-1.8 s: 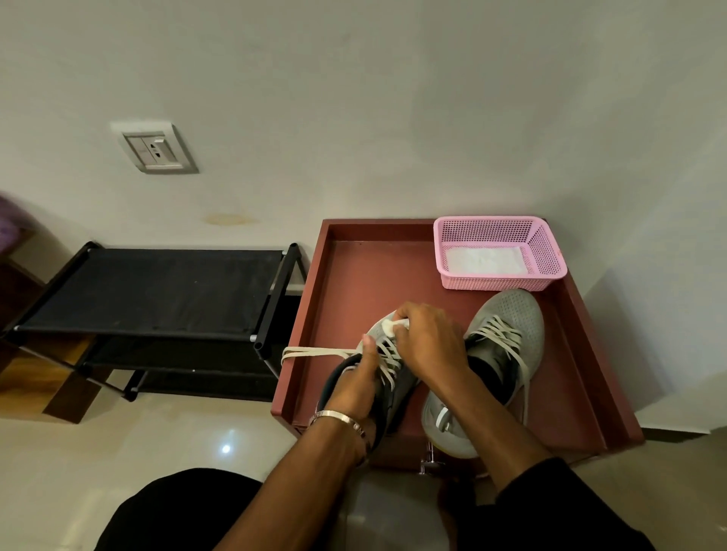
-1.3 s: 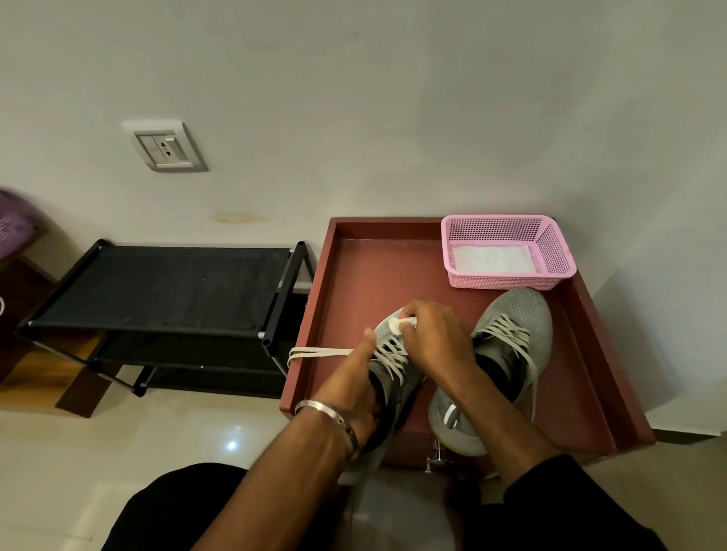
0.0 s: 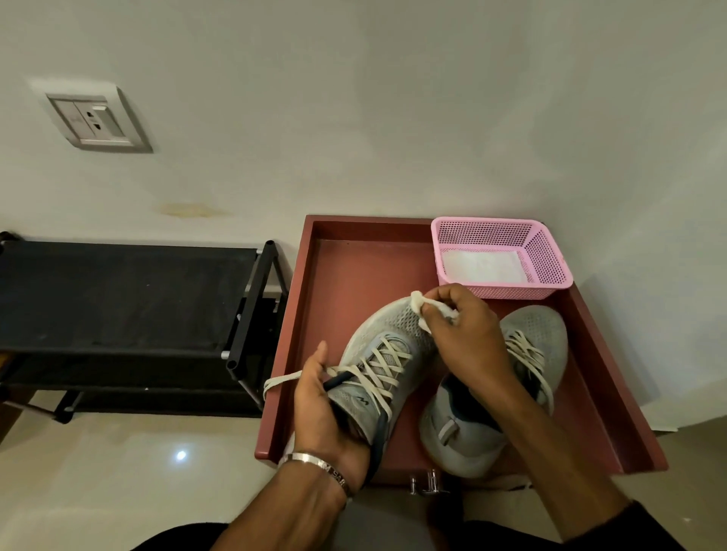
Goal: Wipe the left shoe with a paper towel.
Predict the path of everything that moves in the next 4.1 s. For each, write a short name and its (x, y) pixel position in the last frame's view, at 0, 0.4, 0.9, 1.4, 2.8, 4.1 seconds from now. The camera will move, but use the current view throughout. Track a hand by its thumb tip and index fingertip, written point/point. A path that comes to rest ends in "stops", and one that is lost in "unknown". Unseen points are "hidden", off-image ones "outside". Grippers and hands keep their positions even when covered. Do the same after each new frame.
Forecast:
grey sneaker (left shoe): (373, 375) (358, 370) (362, 372) (357, 372) (361, 363) (365, 366)
crumpled white paper towel: (427, 306) (400, 320) (406, 326) (379, 322) (388, 309) (412, 292)
left hand: (333, 341)/(390, 354) (320, 335)/(383, 348) (355, 357)/(383, 355) (353, 353)/(386, 348) (330, 337)/(378, 336) (338, 340)/(381, 339)
right hand: (422, 305)/(421, 301) (400, 320)/(396, 313) (408, 325)/(402, 316) (395, 312)/(389, 303) (400, 308)/(392, 299) (415, 296)/(409, 286)

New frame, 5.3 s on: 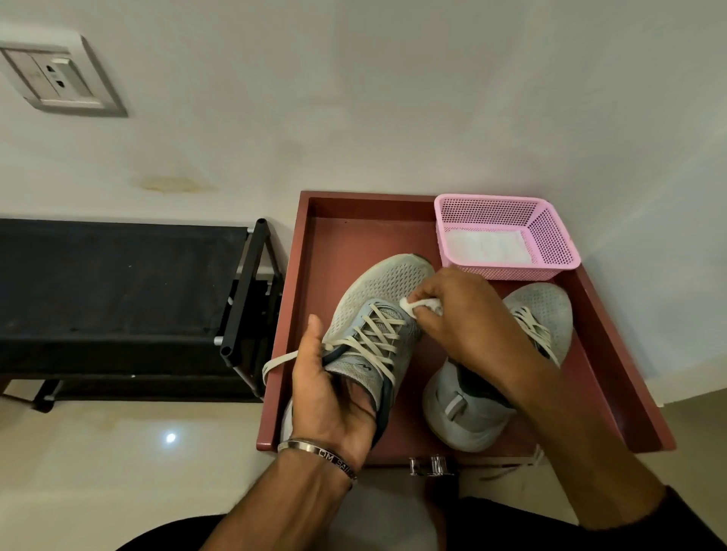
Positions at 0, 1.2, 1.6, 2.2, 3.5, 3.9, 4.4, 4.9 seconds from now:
grey sneaker (left shoe): (361, 343) (367, 337) (358, 340) (361, 340) (352, 340) (342, 338) (344, 340) (352, 338)
crumpled white paper towel: (415, 304) (439, 272) (412, 291) (446, 257) (435, 263) (432, 266) (438, 264) (455, 268)
left hand: (320, 316)/(382, 316) (339, 312)/(385, 309) (378, 337)/(403, 322) (396, 345)/(408, 328) (408, 360)/(420, 347) (408, 358)/(410, 361) (430, 372)/(432, 378) (430, 358)/(429, 331)
right hand: (414, 302)/(407, 295) (440, 268)/(438, 264) (416, 291)/(413, 281) (456, 254)/(452, 245) (440, 261)/(433, 249) (446, 265)/(434, 252) (449, 262)/(439, 250) (456, 265)/(447, 256)

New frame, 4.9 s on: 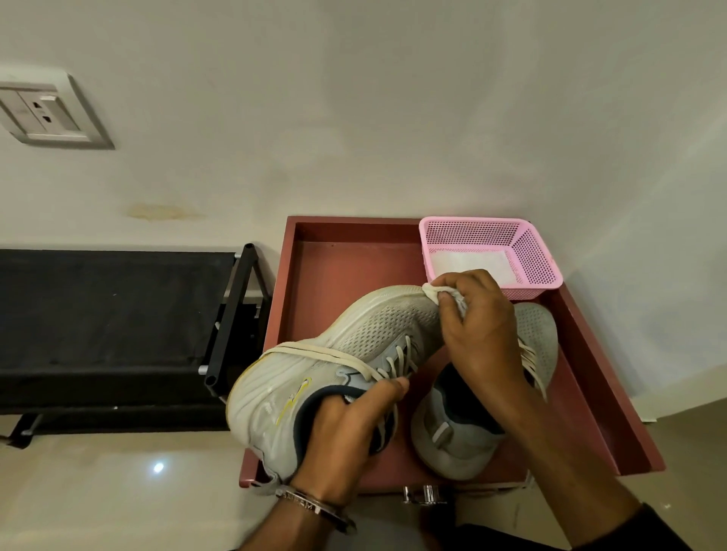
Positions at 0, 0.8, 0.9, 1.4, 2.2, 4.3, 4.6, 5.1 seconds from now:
grey sneaker (left shoe): (335, 369) (333, 367) (327, 367) (322, 367) (331, 377) (308, 403) (310, 391) (328, 349)
crumpled white paper towel: (438, 293) (448, 291) (410, 298) (398, 298) (419, 293) (303, 392) (331, 343) (446, 360)
left hand: (413, 389)/(412, 360) (416, 400)/(414, 375) (416, 401)/(418, 397) (409, 399)/(404, 404) (421, 409)/(424, 394) (408, 349)/(376, 339) (427, 385)/(416, 362) (390, 348)/(402, 340)
right hand: (440, 290)/(430, 281) (449, 290)/(440, 278) (422, 298)/(412, 288) (423, 291)/(414, 281) (427, 292)/(406, 286) (310, 387)/(287, 394) (323, 343)/(319, 332) (445, 357)/(420, 341)

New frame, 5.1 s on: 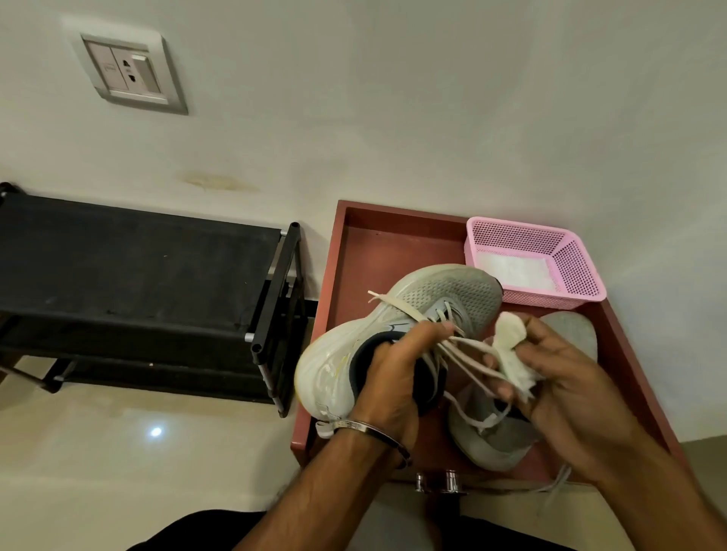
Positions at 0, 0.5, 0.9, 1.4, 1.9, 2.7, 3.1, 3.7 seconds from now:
grey sneaker (left shoe): (392, 329) (392, 320) (386, 329) (381, 340) (382, 338) (382, 358) (385, 359) (379, 361)
crumpled white paper towel: (512, 352) (476, 433) (491, 286) (445, 301) (452, 303) (439, 312) (432, 320) (417, 341)
left hand: (460, 334)/(462, 330) (445, 324)/(436, 305) (454, 350)/(471, 336) (460, 363)/(471, 329) (465, 364)/(471, 334) (467, 387)/(459, 351) (465, 388)/(455, 349) (458, 381)/(448, 356)
right hand: (513, 349)/(484, 332) (463, 404)/(462, 408) (492, 278)/(489, 267) (457, 296)/(444, 285) (455, 308)/(444, 296) (451, 310)/(425, 305) (446, 315)/(422, 315) (448, 319)/(425, 319)

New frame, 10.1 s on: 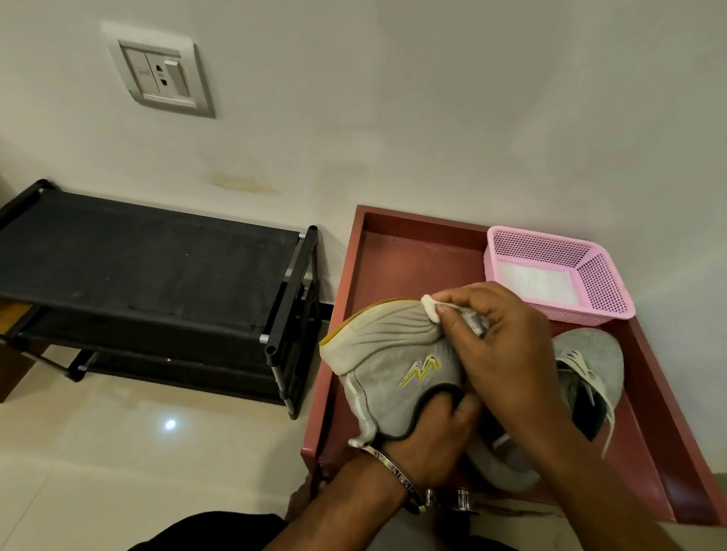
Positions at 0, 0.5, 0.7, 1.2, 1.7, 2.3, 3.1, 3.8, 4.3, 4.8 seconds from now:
grey sneaker (left shoe): hidden (394, 358) (385, 359) (398, 352) (389, 345) (396, 327) (435, 320) (434, 330) (442, 331) (439, 342)
crumpled white paper towel: (436, 308) (445, 300) (417, 303) (495, 300) (467, 308) (451, 326) (474, 312) (478, 314) (461, 306) (451, 308)
right hand: (432, 306)/(427, 296) (444, 294)/(440, 292) (420, 306)/(413, 300) (493, 296)/(490, 292) (473, 310)/(470, 299) (448, 328)/(443, 313) (483, 317)/(475, 305) (485, 315)/(480, 306) (468, 305)/(463, 300) (457, 307)/(452, 304)

